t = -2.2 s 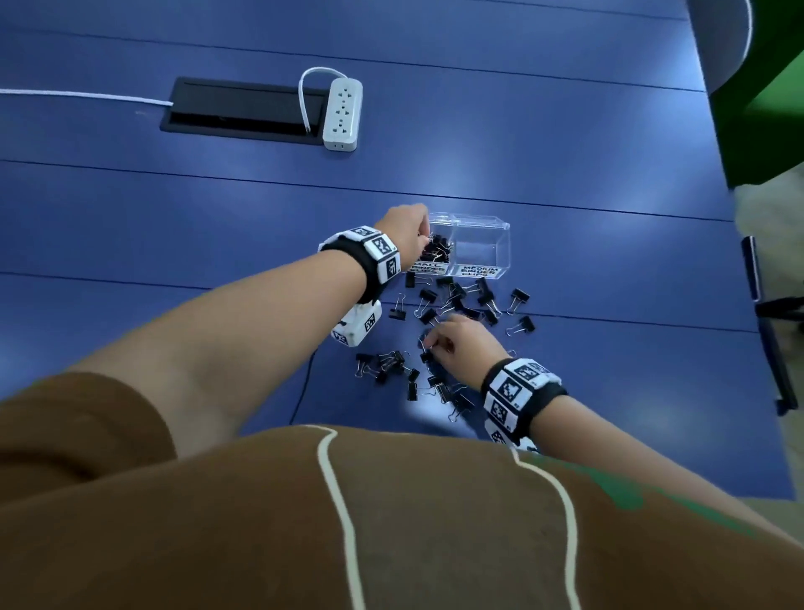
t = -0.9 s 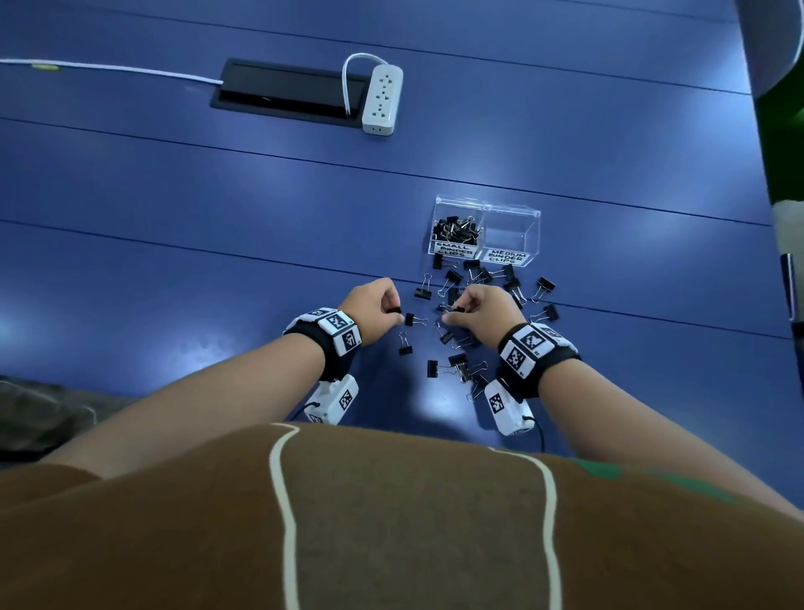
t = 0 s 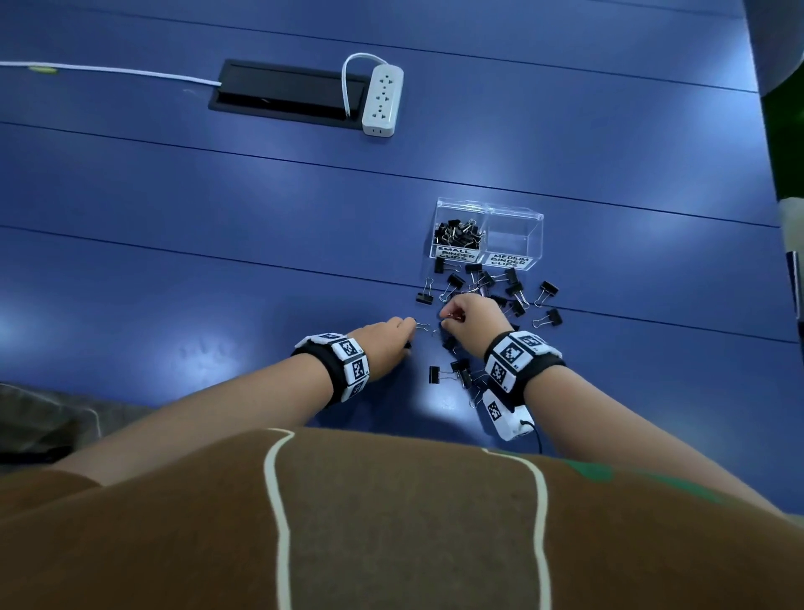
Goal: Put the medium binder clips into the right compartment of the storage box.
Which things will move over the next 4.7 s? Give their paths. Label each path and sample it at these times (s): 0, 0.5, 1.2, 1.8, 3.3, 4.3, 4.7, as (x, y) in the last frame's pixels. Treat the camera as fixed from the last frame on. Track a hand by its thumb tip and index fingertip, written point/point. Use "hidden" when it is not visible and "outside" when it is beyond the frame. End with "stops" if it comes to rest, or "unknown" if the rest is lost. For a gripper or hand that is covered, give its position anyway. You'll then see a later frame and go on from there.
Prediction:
black binder clip: (554, 317) (554, 317) (554, 317) (554, 317) (554, 317) (528, 330) (540, 319)
left hand: (406, 349)/(401, 341) (419, 279)/(413, 284) (462, 236)/(459, 224) (414, 338)/(415, 323) (461, 298)/(468, 285) (431, 302)/(424, 296) (434, 299)/(432, 280)
right hand: (446, 318)/(443, 315) (478, 220)/(464, 217) (453, 344)/(448, 340) (512, 302)/(489, 297) (560, 262)/(551, 259) (527, 338)/(521, 328) (537, 322)/(532, 306)

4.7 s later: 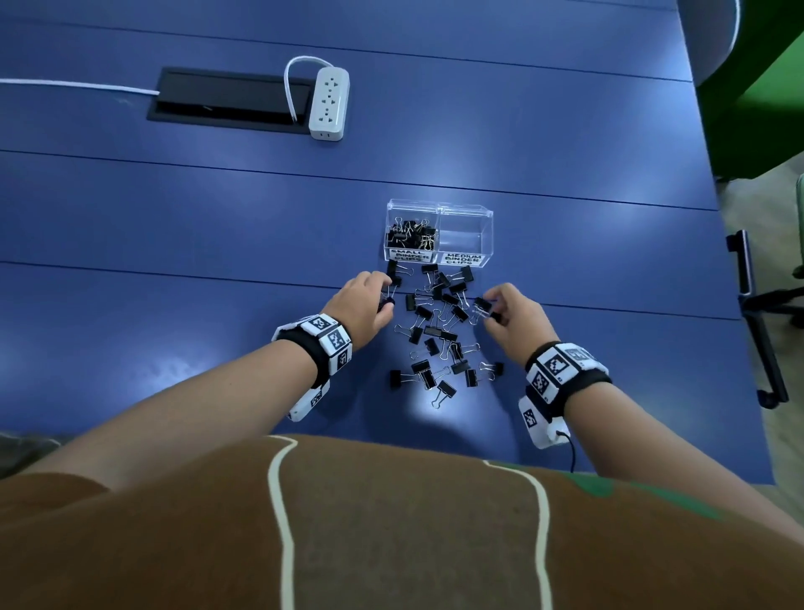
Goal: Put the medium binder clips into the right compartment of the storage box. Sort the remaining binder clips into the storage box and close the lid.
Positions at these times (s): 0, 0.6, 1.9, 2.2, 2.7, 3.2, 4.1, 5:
black binder clip: hidden (459, 312) (459, 312) (470, 314) (478, 318) (498, 222) hidden hidden
black binder clip: (495, 316) (490, 313) (472, 304) hidden hidden hidden hidden hidden
left hand: (389, 303)/(387, 283) (390, 278)/(380, 270) (455, 233)/(457, 220) (461, 250)/(468, 236) (425, 311)/(435, 299) (436, 295)/(441, 288) (457, 309)/(471, 305) (427, 330)/(424, 330)
right hand: (492, 318)/(486, 303) (476, 320)/(488, 312) (464, 307)/(469, 300) (478, 309)/(478, 306) (473, 325)/(470, 311) (488, 228)/(490, 224) (503, 377)/(490, 359) (449, 232)/(438, 227)

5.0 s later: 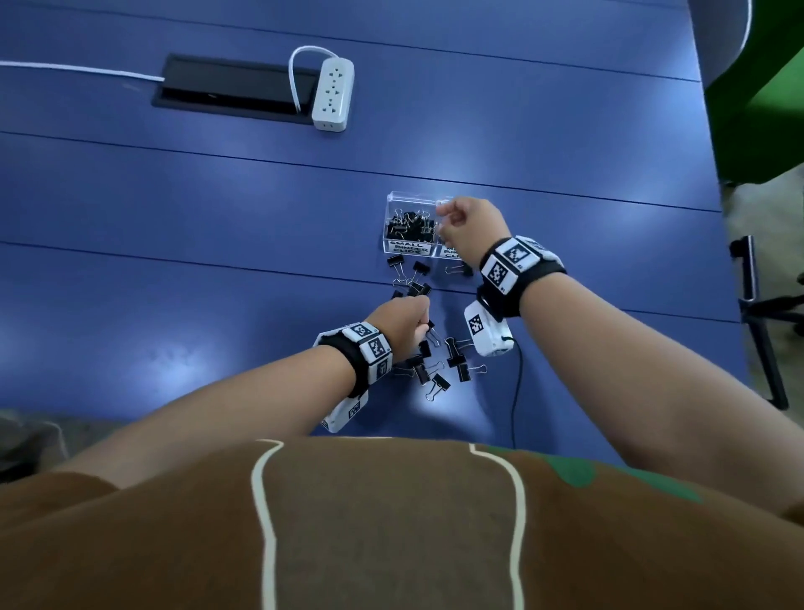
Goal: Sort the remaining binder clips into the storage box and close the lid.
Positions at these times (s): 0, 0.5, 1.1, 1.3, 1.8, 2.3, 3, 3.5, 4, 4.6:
black binder clip: (466, 269) (466, 269) (466, 269) (466, 269) (466, 269) (466, 269) (466, 269) (466, 275) (466, 292) (477, 218)
black binder clip: (452, 347) (452, 343) (455, 334) (452, 326) (462, 323) (472, 326) hidden hidden hidden hidden
left hand: (423, 323)/(421, 322) (405, 288)/(404, 290) (416, 291)/(428, 279) (419, 298)/(422, 284) (433, 284)/(432, 269) (473, 224)/(473, 202) (454, 308)/(450, 294) (457, 252)/(449, 240) (464, 230)/(464, 210) (405, 303)/(404, 288)
right hand: (448, 225)/(437, 219) (452, 353)/(456, 340) (451, 343)/(452, 315) (453, 323)/(456, 316) (475, 222)/(475, 218) (464, 332)/(466, 320) (461, 375)/(463, 361) (471, 289)/(461, 270) (471, 299)/(462, 283) (479, 220)/(469, 211)

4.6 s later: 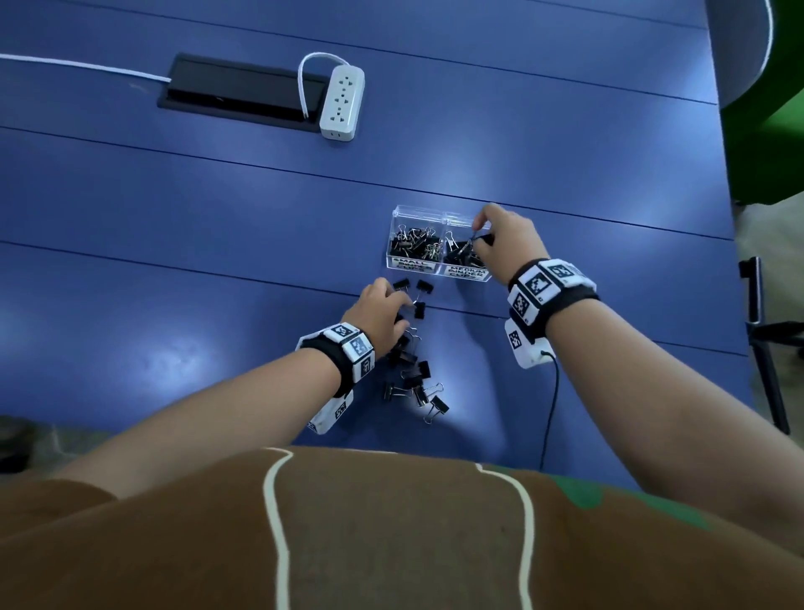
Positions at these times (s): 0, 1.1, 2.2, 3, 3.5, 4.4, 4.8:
left hand: (406, 321)/(406, 305) (387, 314)/(387, 309) (388, 336)/(391, 334) (403, 319)/(409, 318) (453, 238)/(462, 237) (402, 344)/(410, 336) (399, 354)/(401, 344)
right hand: (486, 242)/(477, 232) (431, 319)/(424, 301) (485, 240)/(481, 231) (450, 362)/(454, 354) (514, 257)/(509, 249) (434, 320)/(431, 312) (435, 373)/(436, 350)

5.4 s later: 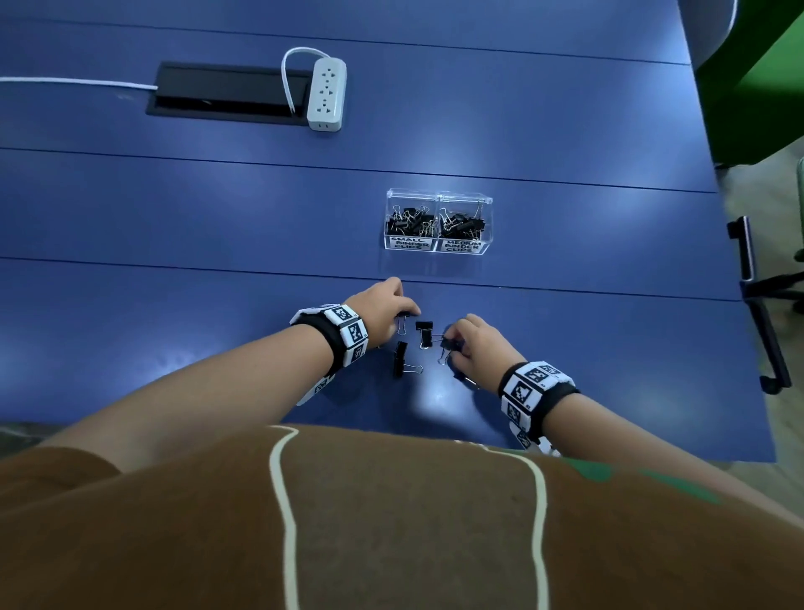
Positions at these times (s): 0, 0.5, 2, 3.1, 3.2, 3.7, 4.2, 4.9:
black binder clip: (460, 375) (460, 375) (477, 197) hidden hidden hidden hidden hidden
black binder clip: (398, 369) (398, 369) (398, 369) (398, 369) (398, 369) (398, 369) (398, 369) (441, 348)
black binder clip: (401, 351) (401, 351) (401, 351) (401, 351) (401, 351) (401, 351) (401, 351) (404, 309)
black binder clip: (425, 328) (425, 328) (422, 291) (434, 259) (447, 237) (492, 193) hidden hidden
left hand: (390, 319)/(415, 312) (397, 300)/(398, 296) (407, 309)/(405, 306) (424, 286)/(416, 277) (436, 264)/(427, 254) (452, 220)/(461, 222) (419, 293)/(424, 287) (404, 318)/(405, 311)
right hand: (457, 354)/(450, 343) (457, 333)/(443, 323) (479, 208)/(472, 205) (487, 247)/(489, 250) (496, 221)/(496, 223) (497, 214)/(486, 213) (454, 286)/(445, 291) (441, 354)/(435, 349)

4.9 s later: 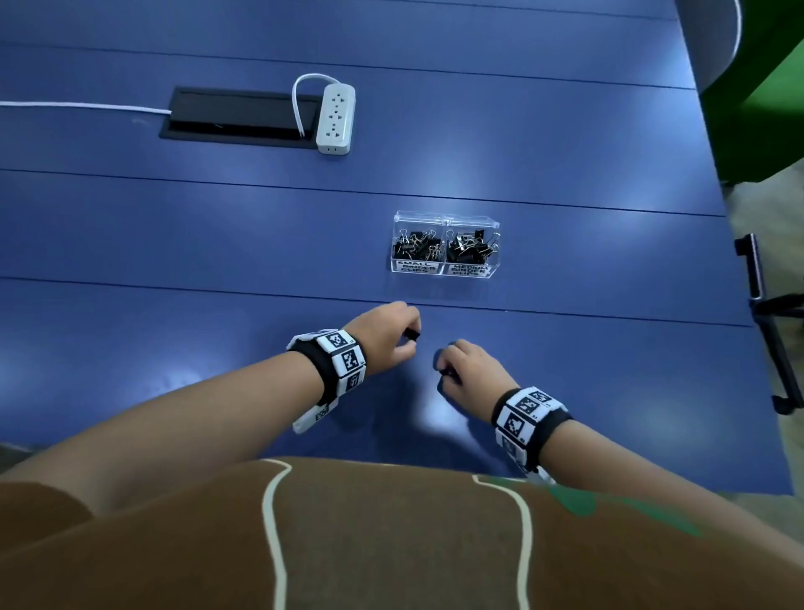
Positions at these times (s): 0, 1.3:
left hand: (411, 343)/(412, 335) (422, 211)/(422, 200)
right hand: (448, 379)/(441, 374) (507, 216)/(502, 217)

